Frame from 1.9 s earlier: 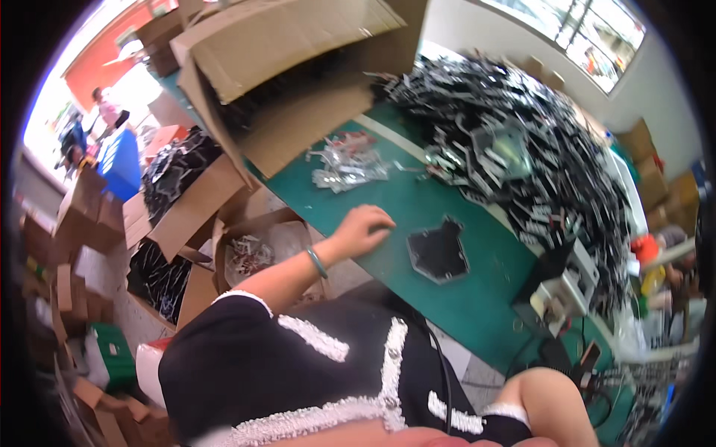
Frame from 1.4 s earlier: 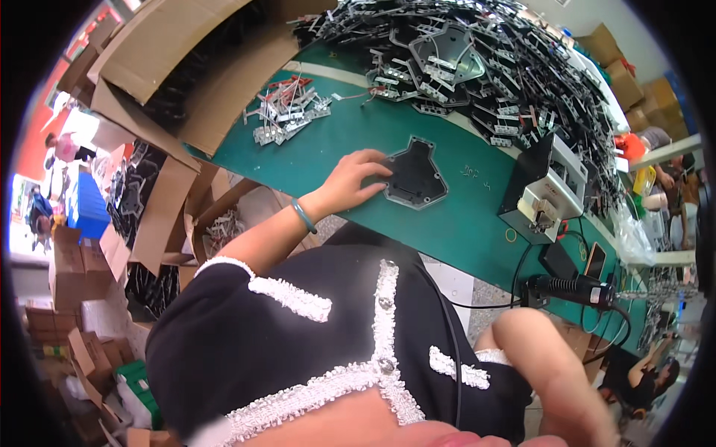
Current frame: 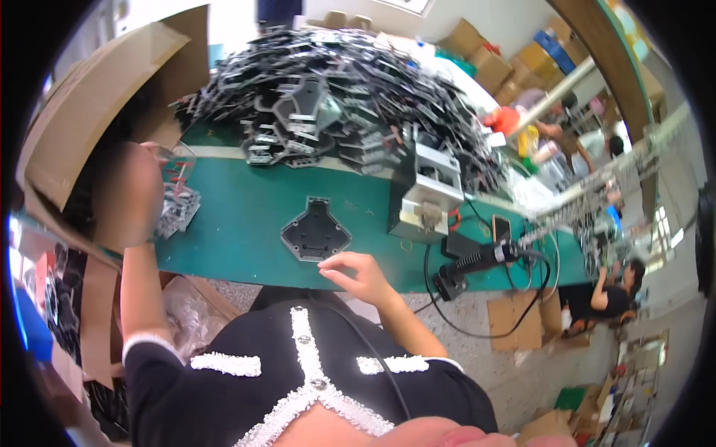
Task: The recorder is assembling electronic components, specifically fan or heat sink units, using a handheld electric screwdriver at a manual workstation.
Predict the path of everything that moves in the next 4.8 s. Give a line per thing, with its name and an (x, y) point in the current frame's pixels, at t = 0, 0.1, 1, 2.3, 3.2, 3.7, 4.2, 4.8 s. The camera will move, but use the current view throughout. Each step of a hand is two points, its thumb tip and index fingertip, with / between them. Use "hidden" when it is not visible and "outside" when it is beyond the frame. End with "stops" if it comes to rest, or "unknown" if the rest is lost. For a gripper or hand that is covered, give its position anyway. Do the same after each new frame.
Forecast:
wired LED circuit strip assembly: (177, 165) (165, 146) (170, 164) (300, 192) (296, 236) (321, 177) (320, 227) (319, 227)
left hand: (155, 150)/(155, 150) (153, 145)/(153, 144) (153, 150)/(150, 149) (283, 214)/(289, 201) (297, 232)/(292, 246) (306, 180)/(324, 163) (305, 259)/(306, 237) (304, 258)/(306, 238)
right hand: (328, 275)/(325, 268) (329, 273)/(325, 266) (330, 267)/(327, 263) (295, 225)/(296, 192) (318, 259)/(308, 252) (331, 202)/(334, 189) (328, 257)/(326, 245) (323, 261)/(323, 252)

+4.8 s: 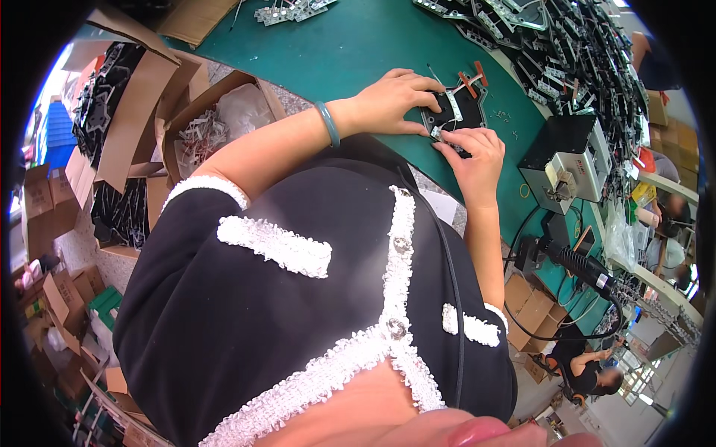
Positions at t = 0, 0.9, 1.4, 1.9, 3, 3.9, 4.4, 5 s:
black plastic housing plate: (456, 114) (453, 113) (452, 113) (451, 113) (476, 130) stops
wired LED circuit strip assembly: (455, 107) (455, 108) (452, 106) (453, 109) (455, 106) (440, 126) stops
black corded electric screwdriver: (578, 266) (578, 266) (578, 266) (578, 266) (591, 248) (592, 226) (579, 239) (587, 211)
right hand: (440, 145)/(448, 136) (447, 143)/(448, 134) (445, 144)/(444, 134) (441, 145)/(445, 135) (611, 278)/(626, 236) (614, 282)/(621, 205) (601, 291)/(610, 221) (618, 288)/(632, 200)

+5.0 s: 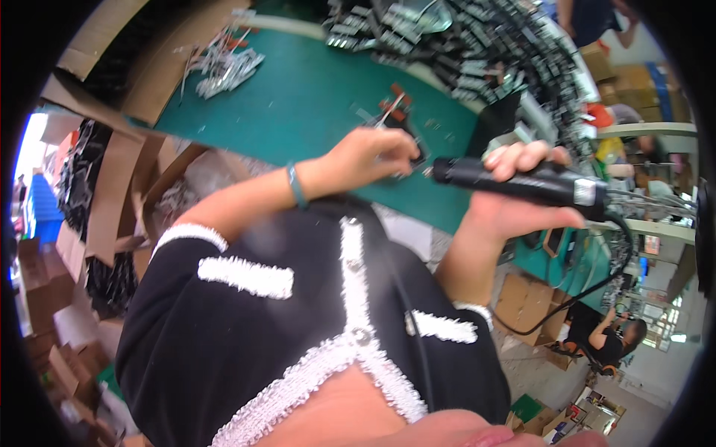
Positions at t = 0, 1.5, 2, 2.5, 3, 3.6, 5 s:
black plastic housing plate: (397, 132) (410, 144) (411, 145) (410, 144) (396, 148) (396, 148) (403, 145)
wired LED circuit strip assembly: (389, 114) (395, 136) (394, 136) (391, 134) (399, 130) stops
black corded electric screwdriver: (520, 182) (474, 157) (467, 156) (459, 154) (518, 202) (551, 205) (483, 151)
left hand: (404, 169)/(409, 156) (387, 175)/(397, 165) (389, 177)/(399, 167) (386, 179)/(397, 169) (415, 107)/(417, 100) (404, 171)/(408, 167) (398, 162)/(410, 144)
right hand: (580, 243)/(560, 151) (520, 186)/(490, 117) (516, 188)/(482, 122) (505, 202)/(465, 129) (544, 250)/(532, 181) (567, 245)/(551, 173) (567, 204)/(524, 108)

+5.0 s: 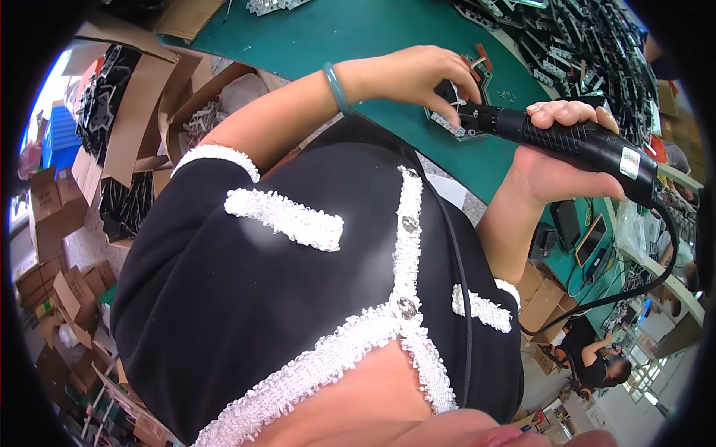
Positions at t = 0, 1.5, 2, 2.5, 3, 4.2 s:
wired LED circuit strip assembly: (464, 87) (457, 86) (450, 87) (457, 77) (449, 73) (440, 101)
black corded electric screwdriver: (562, 140) (521, 121) (550, 169) (568, 182) (574, 224) (584, 245)
left hand: (453, 119)/(469, 103) (433, 129)/(453, 109) (453, 92)/(455, 87) (450, 106)/(463, 105) (445, 97)/(445, 89) (412, 91)/(421, 85)
right hand: (618, 222)/(603, 109) (569, 181)/(533, 86) (579, 206)/(567, 140) (555, 192)/(557, 147) (523, 206)/(531, 216) (433, 110)/(443, 108)

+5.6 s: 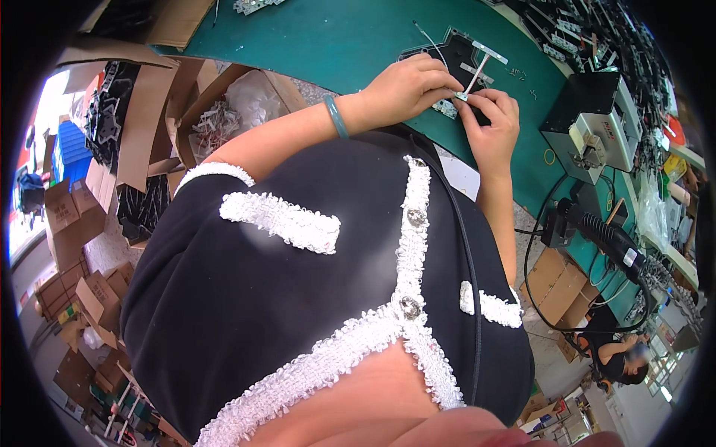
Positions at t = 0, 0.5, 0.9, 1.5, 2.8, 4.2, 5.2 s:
wired LED circuit strip assembly: (463, 89) (465, 93) (461, 90) (461, 93) (441, 93) (441, 93) (467, 86)
black corded electric screwdriver: (604, 238) (604, 238) (604, 238) (604, 238) (617, 203) (612, 208) (589, 172)
left hand: (448, 97)/(458, 88) (452, 99)/(458, 92) (448, 96)/(455, 90) (446, 99)/(456, 91) (514, 92)/(519, 87) (498, 125)/(517, 117) (454, 97)/(472, 86)
right hand: (460, 103)/(467, 99) (462, 106)/(469, 99) (533, 151)/(551, 140) (544, 161)/(554, 150) (640, 294)/(657, 198) (638, 301)/(661, 218) (628, 260)/(625, 156)

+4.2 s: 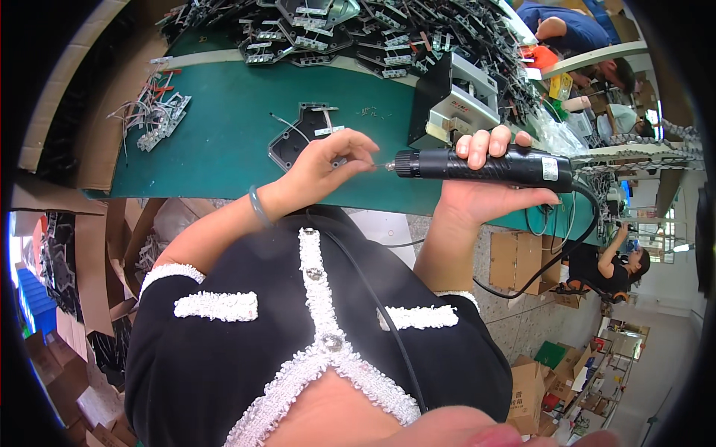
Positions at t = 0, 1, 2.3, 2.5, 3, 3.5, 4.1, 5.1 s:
wired LED circuit strip assembly: (328, 130) (333, 147) (336, 160) (339, 160) (345, 160) (343, 159) (328, 167) hidden
black corded electric screwdriver: (483, 167) (444, 155) (433, 142) (429, 141) (424, 141) (391, 119) (483, 166) (476, 163)
left hand: (362, 166)/(373, 151) (327, 162)/(336, 146) (324, 173)/(321, 166) (327, 174)/(324, 167) (332, 175)/(331, 167) (329, 173)/(326, 167) (365, 121)/(364, 113) (364, 167)/(367, 152)
right hand: (558, 214)/(524, 139) (521, 193)/(465, 120) (518, 178)/(453, 99) (515, 176)/(446, 95) (508, 175)/(436, 97) (473, 148)/(370, 86) (540, 202)/(496, 136) (562, 214)/(522, 135)

